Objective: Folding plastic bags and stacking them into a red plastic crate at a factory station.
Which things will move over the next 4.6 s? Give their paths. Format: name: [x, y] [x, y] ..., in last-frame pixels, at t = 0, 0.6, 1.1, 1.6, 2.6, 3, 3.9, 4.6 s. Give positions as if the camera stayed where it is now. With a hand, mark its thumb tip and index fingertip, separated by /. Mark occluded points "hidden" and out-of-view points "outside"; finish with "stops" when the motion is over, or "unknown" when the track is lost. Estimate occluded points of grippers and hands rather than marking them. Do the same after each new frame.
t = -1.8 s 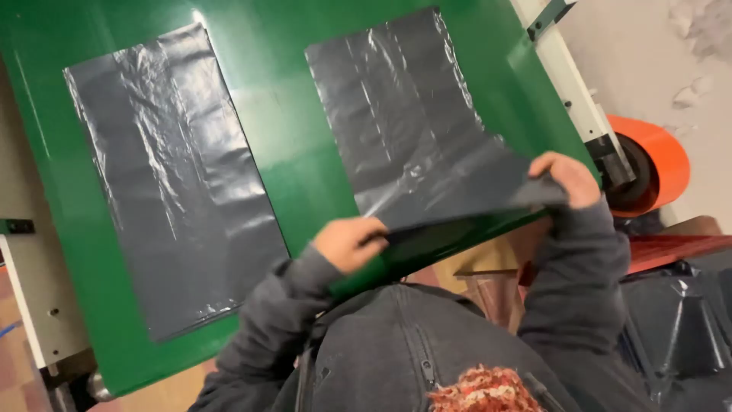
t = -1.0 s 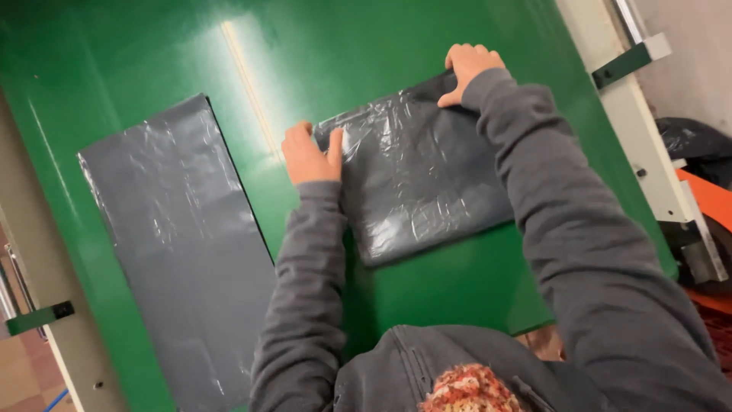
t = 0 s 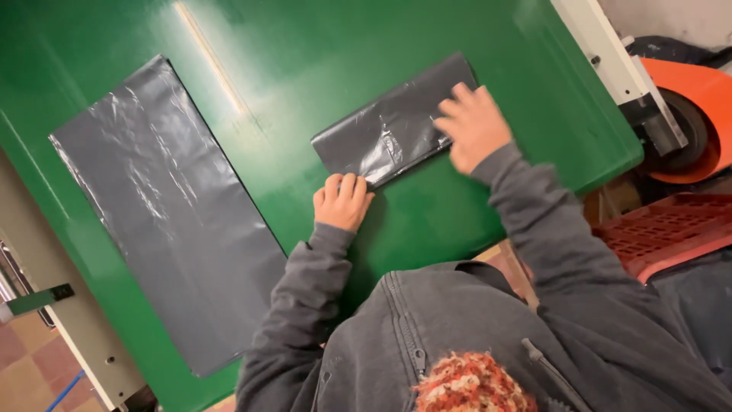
dark gray plastic bag: [395, 126] [423, 155] [417, 142] stops
dark gray plastic bag: [169, 215] [169, 215] [134, 315] [165, 336] [174, 223] [177, 227] [155, 272] [253, 241]
left hand: [368, 194]/[356, 174] [380, 169]/[372, 173] [290, 313]/[250, 293] [275, 391]/[258, 381] [51, 242]/[47, 243] [50, 236]/[29, 236] [135, 335]/[105, 325] [213, 252]/[206, 249]
right hand: [454, 141]/[441, 121] [446, 183]/[437, 167] [362, 251]/[360, 227] [281, 387]/[245, 362] [166, 158]/[167, 147] [158, 169]/[152, 142] [221, 259]/[204, 259] [276, 258]/[275, 258]

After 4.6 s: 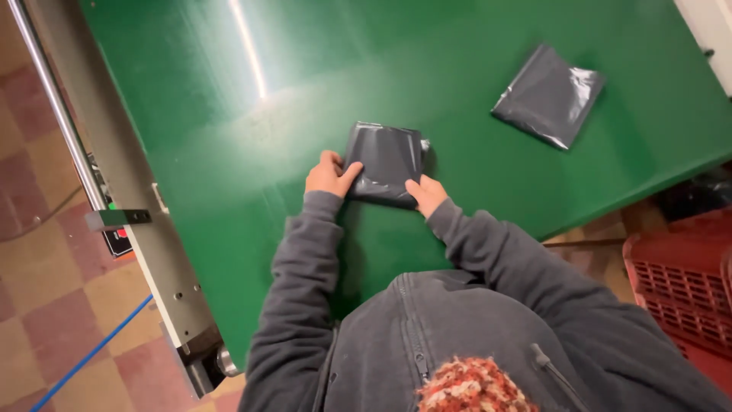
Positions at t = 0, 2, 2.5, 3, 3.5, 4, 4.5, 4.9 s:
dark gray plastic bag: [548, 97] outside [710, 198] outside outside hidden hidden hidden
dark gray plastic bag: hidden hidden [499, 19] [499, 19] [499, 19] [499, 19] [459, 72] [454, 69]
right hand: [408, 182]/[403, 185] outside outside outside outside outside [561, 108]/[597, 95] [556, 116]/[578, 109]

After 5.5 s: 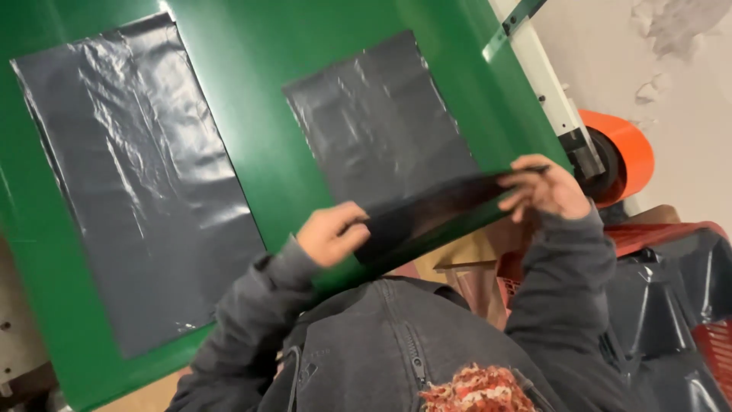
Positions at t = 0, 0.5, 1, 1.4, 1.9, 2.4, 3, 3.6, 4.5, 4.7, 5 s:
dark gray plastic bag: [395, 149] [401, 148] [403, 124] [414, 144] [438, 132] [440, 162] [439, 174] stops
dark gray plastic bag: [140, 183] [140, 183] [140, 183] [140, 183] [140, 183] [140, 183] [153, 202] [172, 225] [220, 178] [215, 175] [208, 166]
left hand: [363, 225]/[364, 219] [315, 106]/[305, 105] [343, 115]/[377, 113] [319, 155]/[343, 148] [387, 193]/[383, 187] [407, 142]/[402, 155] [324, 252]/[288, 218] [269, 318]/[259, 309] [101, 148]/[92, 148] [87, 142]/[58, 138] [155, 159]/[172, 157]
right hand: [545, 176]/[518, 163] [433, 68]/[447, 35] [440, 63]/[442, 53] [486, 150]/[478, 141] [448, 180]/[436, 154] [453, 189]/[448, 183] [385, 222]/[378, 201] [282, 298]/[256, 289] [242, 99]/[244, 78] [223, 104]/[224, 72] [227, 104]/[227, 82]

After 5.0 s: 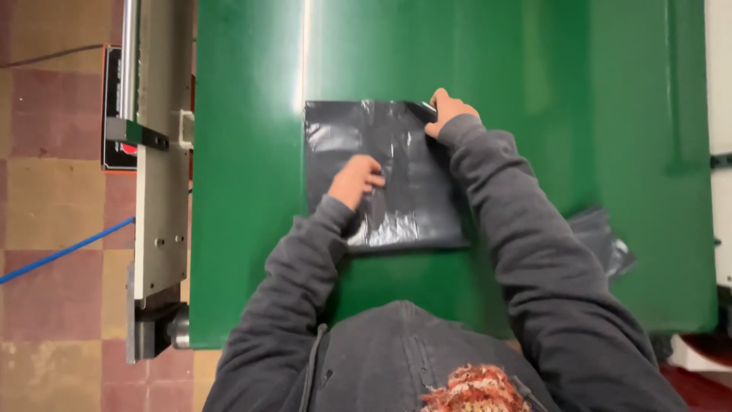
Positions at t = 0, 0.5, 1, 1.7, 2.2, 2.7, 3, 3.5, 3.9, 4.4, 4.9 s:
dark gray plastic bag: [600, 243] [600, 243] [600, 243] [600, 243] [620, 389] [636, 348] [607, 296] [490, 224] [509, 241] [574, 272] [574, 272]
dark gray plastic bag: [387, 174] [413, 227] [458, 252] [446, 267] [514, 310] [483, 269] [471, 238] [467, 253] hidden hidden hidden
dark gray plastic bag: hidden hidden hidden hidden [522, 288] [522, 288] [522, 288] [522, 288] [522, 288] [490, 323] [529, 350]
left hand: [369, 160]/[373, 160] [323, 200]/[333, 185] [420, 272]/[415, 277] [430, 243]/[418, 228] [473, 301]/[481, 291] [460, 262]/[451, 247] [455, 223]/[439, 210] [454, 208]/[451, 202] [515, 246]/[511, 214] [440, 345]/[430, 296] [398, 338]/[400, 322]
right hand: [430, 128]/[437, 108] [471, 241]/[466, 237] [424, 299]/[416, 282] [603, 357]/[584, 354] [626, 404]/[634, 387] [654, 367]/[669, 344] [634, 313]/[645, 287] [509, 233]/[514, 216] [523, 267]/[541, 244] [485, 313]/[470, 295] [479, 323]/[484, 318]

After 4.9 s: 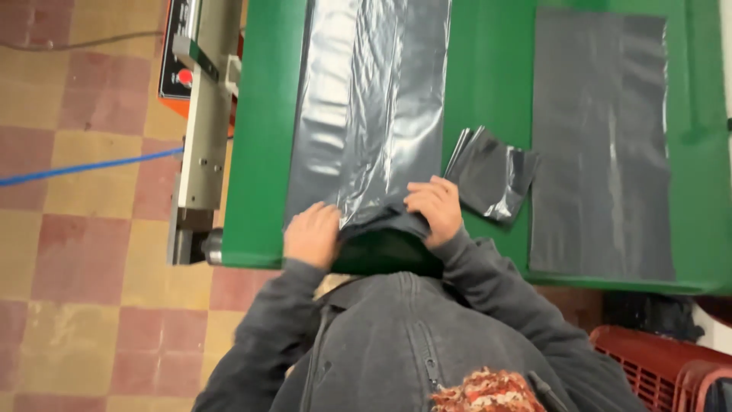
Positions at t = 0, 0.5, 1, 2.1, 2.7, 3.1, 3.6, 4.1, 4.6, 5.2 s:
dark gray plastic bag: [372, 120] [369, 113] [378, 107] [368, 119] [379, 158] [388, 149] [498, 177] [493, 143] stops
dark gray plastic bag: [602, 147] [602, 147] [602, 147] [602, 147] [602, 147] [602, 147] [602, 147] [697, 158] outside outside
left hand: [339, 235]/[338, 217] [312, 117]/[305, 106] [317, 54]/[308, 48] [319, 172]/[308, 135] [340, 141]/[334, 152] [368, 137]/[357, 131] [476, 155]/[463, 152] [565, 260]/[582, 219] [590, 254]/[596, 243] [576, 76]/[562, 74]
right hand: [413, 219]/[413, 207] [452, 152]/[459, 131] [423, 75]/[435, 34] [399, 162]/[388, 137] [396, 174]/[391, 179] [397, 176]/[400, 174] [521, 181]/[562, 155] [651, 238]/[706, 244] outside [700, 69]/[696, 75]

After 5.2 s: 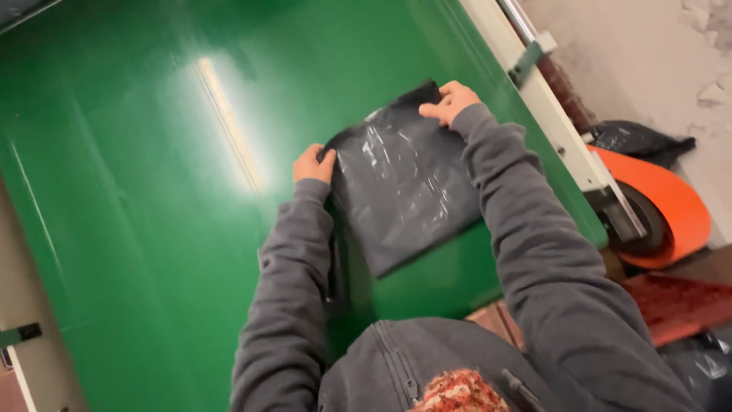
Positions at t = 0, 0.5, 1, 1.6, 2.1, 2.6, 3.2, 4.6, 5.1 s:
dark gray plastic bag: [334, 269] [334, 269] [334, 269] [334, 269] [304, 254] [282, 281] [292, 300] [232, 231] [232, 231]
dark gray plastic bag: [403, 177] [398, 175] [403, 183] [404, 188] [414, 197] [467, 185] [473, 182] [367, 240] [382, 216]
left hand: [332, 150]/[323, 150] [360, 180]/[360, 171] [314, 179]/[348, 174] [374, 247]/[373, 240] [287, 264]/[255, 261] [249, 310]/[234, 295] [251, 330]/[236, 307] [328, 231]/[347, 247] [347, 213]/[328, 211]
right hand: [423, 106]/[431, 104] [419, 108]/[423, 92] [474, 187]/[465, 179] [398, 252]/[383, 224] [398, 234]/[392, 222] [495, 197]/[489, 175] [502, 202]/[495, 169] [376, 297]/[357, 286] [410, 234]/[403, 223]

